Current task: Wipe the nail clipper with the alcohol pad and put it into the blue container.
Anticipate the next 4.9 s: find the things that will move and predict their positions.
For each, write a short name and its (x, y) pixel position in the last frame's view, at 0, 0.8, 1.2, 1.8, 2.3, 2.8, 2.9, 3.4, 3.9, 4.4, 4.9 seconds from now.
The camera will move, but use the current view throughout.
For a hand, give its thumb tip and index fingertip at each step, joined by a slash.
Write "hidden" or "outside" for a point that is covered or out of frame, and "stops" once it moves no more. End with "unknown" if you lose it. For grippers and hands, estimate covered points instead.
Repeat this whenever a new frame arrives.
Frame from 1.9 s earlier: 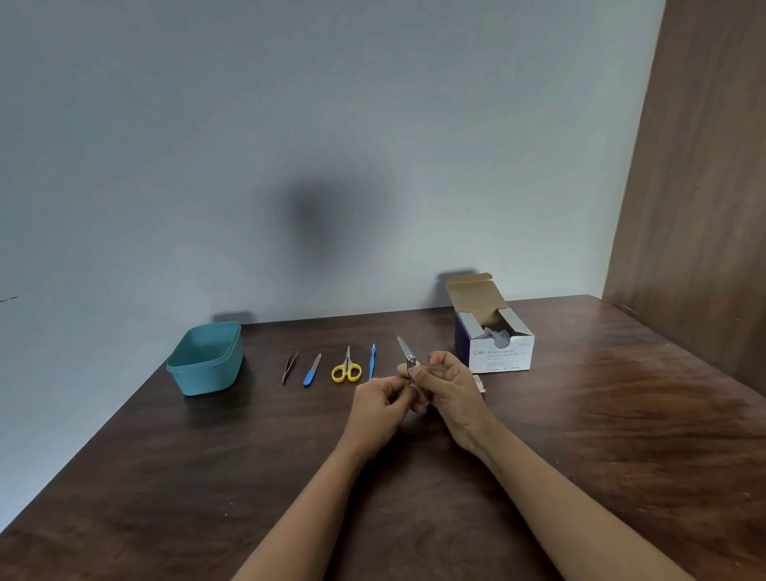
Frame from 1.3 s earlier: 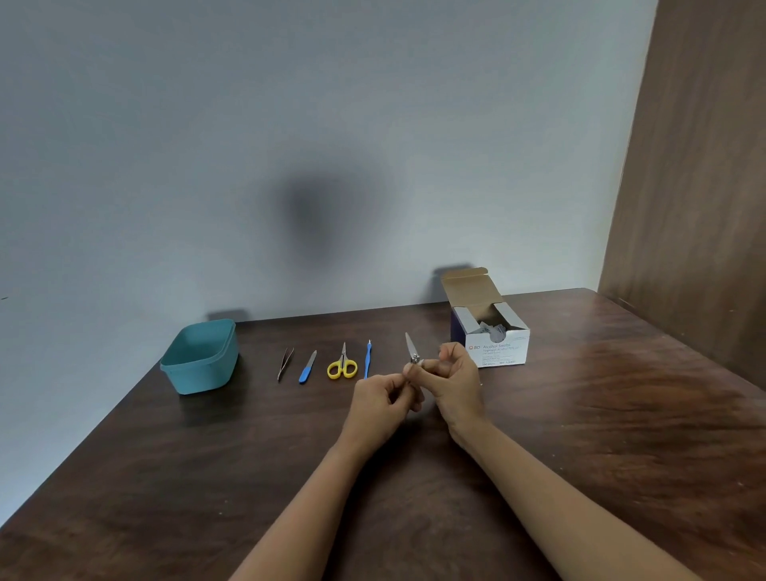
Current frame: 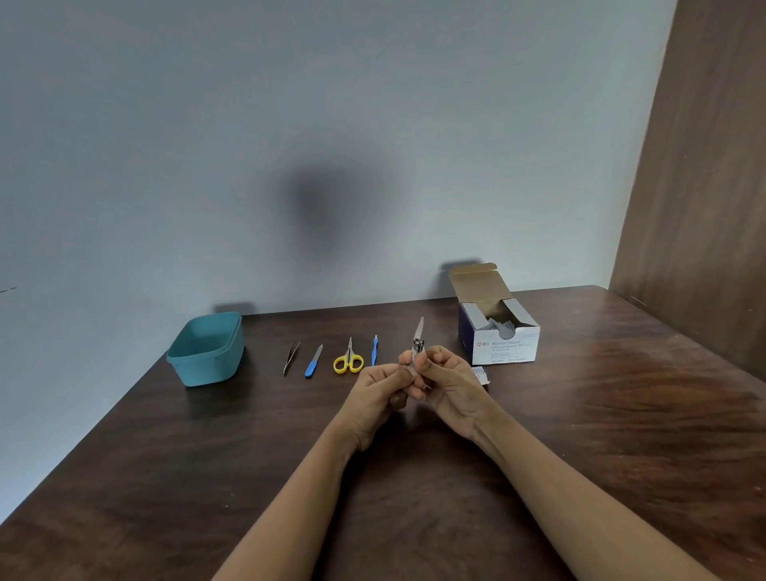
metal nail clipper: (418, 350) (417, 354) (409, 357) (402, 358) (403, 356) (404, 357) (408, 357) (426, 346) (422, 351) stops
white alcohol pad: (416, 358) (412, 364) (412, 374) (406, 376) (407, 374) (407, 378) (412, 375) (423, 356) (428, 351) (423, 358) (422, 360)
left hand: (418, 368)/(425, 386) (402, 356)/(415, 351) (405, 363)/(417, 356) (401, 361)/(413, 352) (404, 361)/(413, 361) (406, 361)/(415, 356) (409, 363)/(419, 359) (420, 370)/(418, 375) (425, 379)/(419, 391) stops
right hand: (413, 356)/(430, 361) (410, 366)/(442, 355) (403, 376)/(437, 360) (405, 383)/(430, 367) (407, 372)/(438, 367) (402, 384)/(433, 368) (406, 380)/(435, 366) (422, 354)/(450, 360) (423, 356)/(454, 357) (418, 358)/(442, 364) (420, 360)/(442, 364)

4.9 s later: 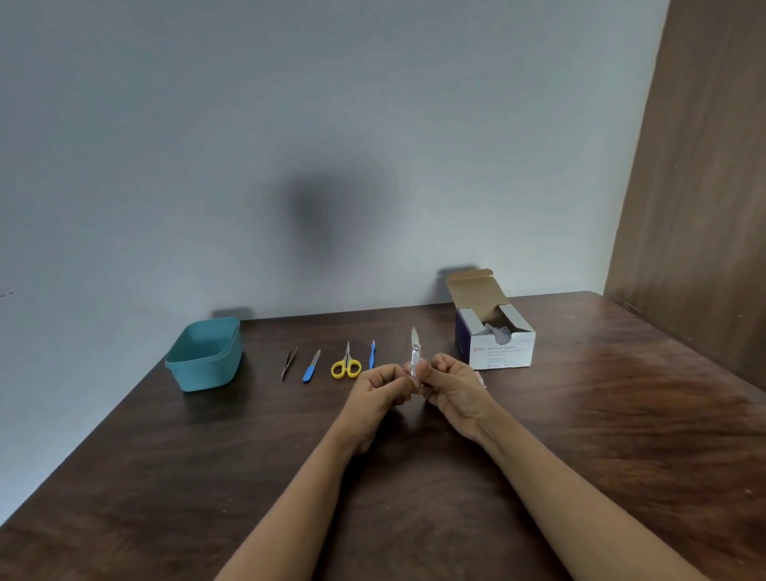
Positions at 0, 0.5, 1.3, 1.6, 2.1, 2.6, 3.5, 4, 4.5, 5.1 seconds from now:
metal nail clipper: (415, 358) (423, 362) (429, 375) (430, 372) (415, 358) (403, 354) (392, 350) (394, 357) (387, 347) (216, 317)
white alcohol pad: (419, 365) (435, 350) (434, 353) (446, 346) (435, 356) (413, 365) (423, 369) (407, 374) (415, 367) (359, 349)
left hand: (420, 387)/(420, 394) (423, 391)/(417, 399) (425, 399)/(414, 407) (420, 394)/(412, 404) (415, 379)/(413, 389) (412, 366)/(409, 382) (397, 366)/(400, 370) (401, 370)/(404, 375) (391, 366)/(393, 372) (210, 336)/(215, 346)
right hand: (418, 365)/(439, 370) (437, 351)/(452, 361) (432, 354)/(466, 356) (439, 349)/(480, 354) (430, 352)/(470, 363) (410, 365)/(445, 374) (423, 369)/(429, 369) (409, 375)/(399, 366) (412, 368)/(412, 357) (358, 348)/(359, 339)

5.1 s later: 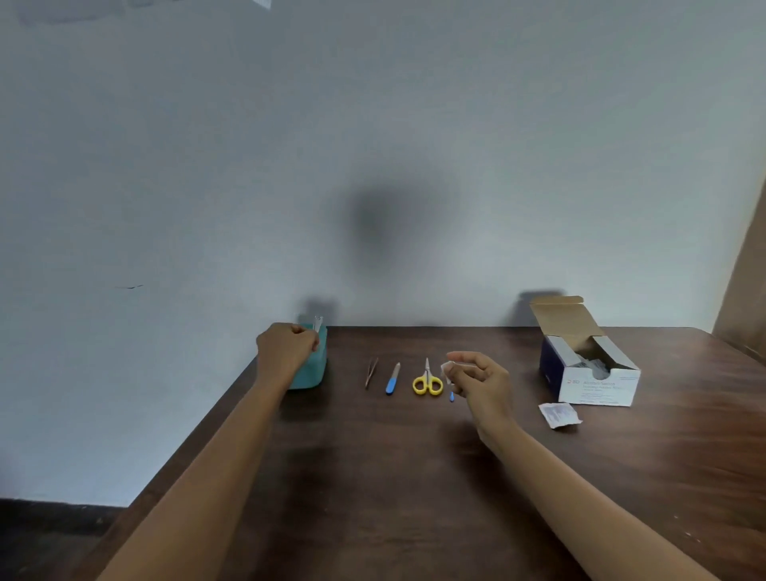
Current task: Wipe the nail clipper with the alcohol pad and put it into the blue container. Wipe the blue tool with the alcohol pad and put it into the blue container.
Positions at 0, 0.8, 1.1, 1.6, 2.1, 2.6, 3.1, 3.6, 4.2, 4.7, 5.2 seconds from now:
white alcohol pad: (448, 368) (422, 364) (427, 361) (466, 357) (507, 382) (520, 376) (514, 373) (503, 376) (508, 367) (500, 366) (501, 366)
slim blue cuticle tool: (451, 392) (451, 392) (451, 392) (451, 392) (451, 392) (471, 371) (497, 385) (499, 398) (496, 395) stops
left hand: (310, 341)/(315, 351) (304, 343)/(303, 341) (302, 341)/(301, 336) (388, 324)/(373, 329) (464, 380)/(441, 375) (457, 427)/(459, 416) (466, 406)/(475, 414) stops
right hand: (446, 367)/(448, 358) (421, 358)/(425, 360) (431, 359)/(432, 357) (470, 356)/(470, 350) (505, 379)/(516, 370) (519, 370)/(527, 370) (513, 371)/(520, 369) (507, 378)/(507, 369) (516, 374)/(518, 362) (506, 377)/(507, 363) (506, 374)/(504, 363)

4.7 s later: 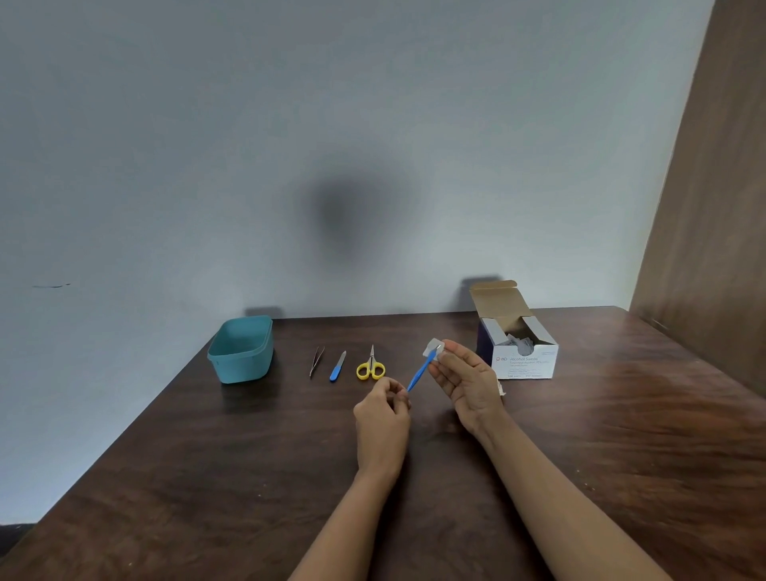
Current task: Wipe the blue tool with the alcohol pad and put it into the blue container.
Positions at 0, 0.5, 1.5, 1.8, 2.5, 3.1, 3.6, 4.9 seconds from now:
right hand: (439, 357)/(440, 344) (438, 355)/(437, 345) (439, 350)/(435, 350) (435, 348)/(430, 355) (436, 347)/(429, 353) (441, 351)/(433, 352) (446, 345)/(435, 353) (448, 345)/(441, 349)

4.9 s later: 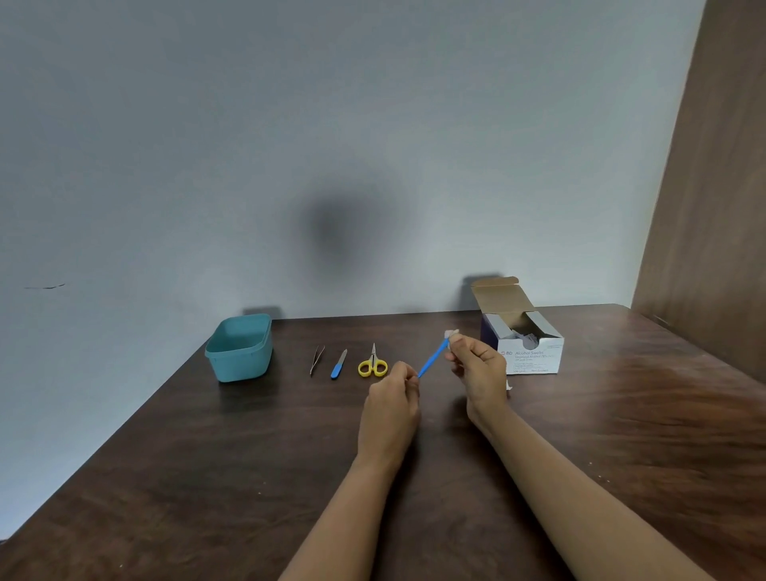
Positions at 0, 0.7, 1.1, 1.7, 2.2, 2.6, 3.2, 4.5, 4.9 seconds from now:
white alcohol pad: (451, 335) (439, 339) (449, 342) (453, 341) (453, 341) (453, 341) (430, 351) (439, 343) (438, 352)
left hand: (412, 377)/(416, 386) (421, 382)/(425, 391) (423, 386)/(428, 397) (425, 385)/(431, 394) (423, 382)/(428, 391) (422, 385)/(430, 393) (422, 387)/(426, 389) (429, 396)/(427, 398) (432, 397)/(429, 398)
right hand: (452, 338)/(446, 343) (437, 345)/(429, 344) (442, 340)/(439, 348) (447, 340)/(445, 349) (450, 341)/(444, 343) (448, 340)/(442, 349) (427, 354)/(418, 355) (437, 347)/(427, 342) (440, 339)/(431, 353)

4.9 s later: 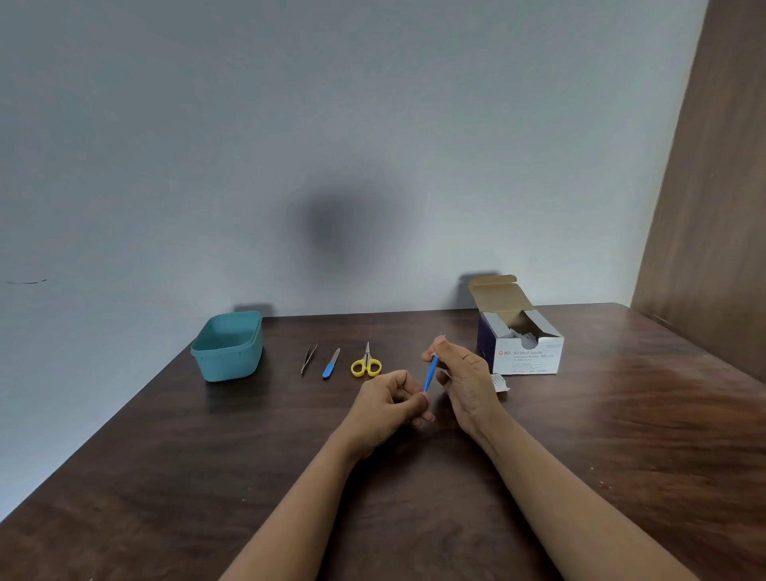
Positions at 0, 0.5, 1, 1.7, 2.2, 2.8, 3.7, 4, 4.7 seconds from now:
right hand: (436, 338)/(426, 352) (430, 344)/(423, 347) (429, 347)/(417, 340) (436, 339)/(434, 347) (436, 345)/(431, 353) (418, 353)/(411, 357) (434, 346)/(427, 347) (435, 342)/(426, 345) (425, 350)/(411, 360)

